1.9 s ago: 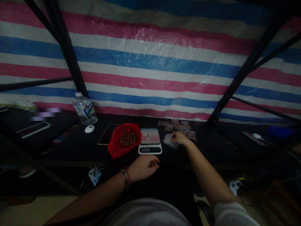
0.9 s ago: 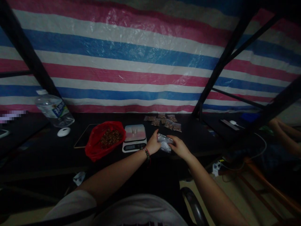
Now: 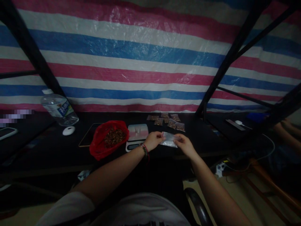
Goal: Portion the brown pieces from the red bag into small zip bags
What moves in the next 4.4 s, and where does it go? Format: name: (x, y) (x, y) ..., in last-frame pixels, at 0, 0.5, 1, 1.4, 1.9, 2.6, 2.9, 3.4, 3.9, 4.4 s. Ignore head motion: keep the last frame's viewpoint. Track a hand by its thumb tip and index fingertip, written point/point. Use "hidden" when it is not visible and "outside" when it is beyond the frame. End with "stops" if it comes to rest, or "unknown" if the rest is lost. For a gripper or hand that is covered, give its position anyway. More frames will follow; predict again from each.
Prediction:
small zip bag of brown pieces: (173, 125) (173, 125) (171, 123) (171, 122) (158, 111) (131, 132) (129, 137) (124, 150) (129, 150) (122, 143)
left hand: (165, 139)/(165, 139) (111, 176)/(121, 172) (103, 197)/(113, 184) (109, 180)/(114, 178) (160, 198)/(169, 205) (124, 139)/(126, 141) (126, 143)/(126, 147) (132, 146)/(129, 152) (131, 150)/(129, 155) (116, 141)/(116, 146)
right hand: (174, 141)/(173, 137) (172, 138)/(171, 133) (171, 127)/(171, 124) (170, 123)/(170, 122) (165, 109)/(163, 108) (142, 128)/(141, 124) (139, 131)/(138, 129) (127, 154)/(133, 154) (135, 150)/(137, 156) (131, 144)/(131, 131)

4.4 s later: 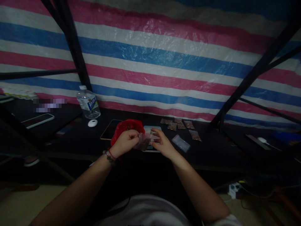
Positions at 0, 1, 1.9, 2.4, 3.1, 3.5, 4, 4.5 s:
small zip bag of brown pieces: (145, 141) (130, 127) (148, 136) (179, 137) hidden hidden hidden hidden
small zip bag of brown pieces: (195, 136) (195, 136) (195, 136) (195, 136) (194, 132) (156, 134) (145, 140) (147, 147)
left hand: (138, 139)/(138, 143) (133, 135)/(126, 119) (144, 140)/(145, 130) (145, 140)/(146, 137) (143, 137)/(144, 136) (145, 138)/(146, 132) (147, 139)/(147, 141) (151, 144)/(150, 149)
right hand: (151, 143)/(151, 131) (136, 123)/(132, 122) (151, 140)/(152, 130) (183, 137)/(182, 134) (191, 134)/(191, 132) (161, 128)/(159, 130) (154, 135)/(154, 133) (147, 149)/(143, 145)

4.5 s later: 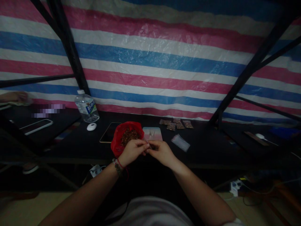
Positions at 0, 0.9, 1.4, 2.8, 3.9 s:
small zip bag of brown pieces: (146, 148) (148, 149) (143, 144) (128, 130) (175, 132)
left hand: (150, 145)/(149, 150) (146, 150)/(146, 155) (137, 140)/(137, 146) (134, 139)/(124, 122) (147, 146)/(149, 140)
right hand: (146, 150)/(143, 147) (151, 150)/(152, 153) (150, 146)/(151, 133) (136, 124)/(133, 124) (178, 131)/(177, 127)

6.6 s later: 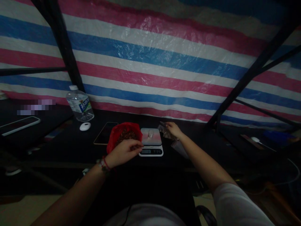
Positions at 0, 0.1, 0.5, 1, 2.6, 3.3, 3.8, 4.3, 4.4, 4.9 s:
small zip bag of brown pieces: hidden (164, 128) (157, 130) (144, 154) (140, 149) (137, 141) (120, 132) (118, 130) (119, 130) (123, 131)
left hand: (142, 150)/(144, 148) (142, 150)/(144, 149) (143, 143)/(144, 138) (148, 151)/(145, 157) (134, 142)/(133, 146) (136, 147)/(141, 133) (128, 135)/(123, 127) (125, 132)/(120, 124) (125, 133)/(121, 124) (127, 133)/(123, 123)

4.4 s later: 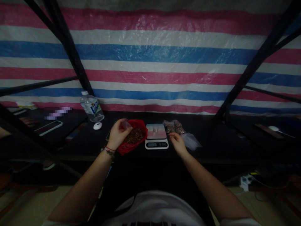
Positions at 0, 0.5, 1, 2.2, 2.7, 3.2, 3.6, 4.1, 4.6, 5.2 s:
stack of empty clear zip bags: (191, 141) (191, 141) (191, 141) (191, 141) (191, 141) (192, 142) (193, 143) (192, 143) (194, 152) (190, 143)
small zip bag of brown pieces: (125, 126) (129, 126) (150, 133) (185, 128) (186, 139) hidden hidden hidden hidden hidden
left hand: (131, 128)/(127, 120) (132, 127)/(128, 120) (148, 140)/(145, 126) (155, 150)/(156, 147) (177, 147)/(178, 145) unknown
right hand: (170, 136)/(168, 135) (170, 136)/(168, 136) (153, 139)/(154, 140) (187, 125)/(184, 125) (193, 141)/(193, 137) (194, 138)/(192, 136) (189, 140)/(189, 138) (189, 137)/(189, 136) (191, 149)/(192, 149) (190, 141)/(190, 140)

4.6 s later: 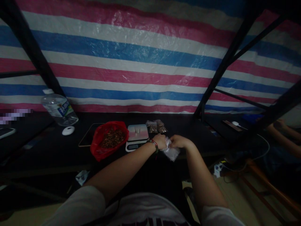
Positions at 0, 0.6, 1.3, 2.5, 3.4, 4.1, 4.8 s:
stack of empty clear zip bags: (171, 151) (168, 142) (165, 134) (169, 137) (172, 139) (168, 139) (168, 139)
small zip bag of brown pieces: (152, 127) (152, 127) (152, 127) (152, 127) (152, 127) (151, 125) (132, 142)
left hand: (166, 146)/(165, 144) (164, 139)/(164, 136) (163, 136)/(160, 126) (166, 138)/(166, 136) (167, 140)/(168, 137) (141, 144)/(144, 144) (127, 143)/(124, 148)
right hand: (171, 148)/(172, 148) (170, 140)/(170, 139) (169, 137)/(168, 135) (173, 139)/(172, 138) (175, 137)/(176, 130) (152, 128)/(153, 127) (136, 148)/(135, 136)

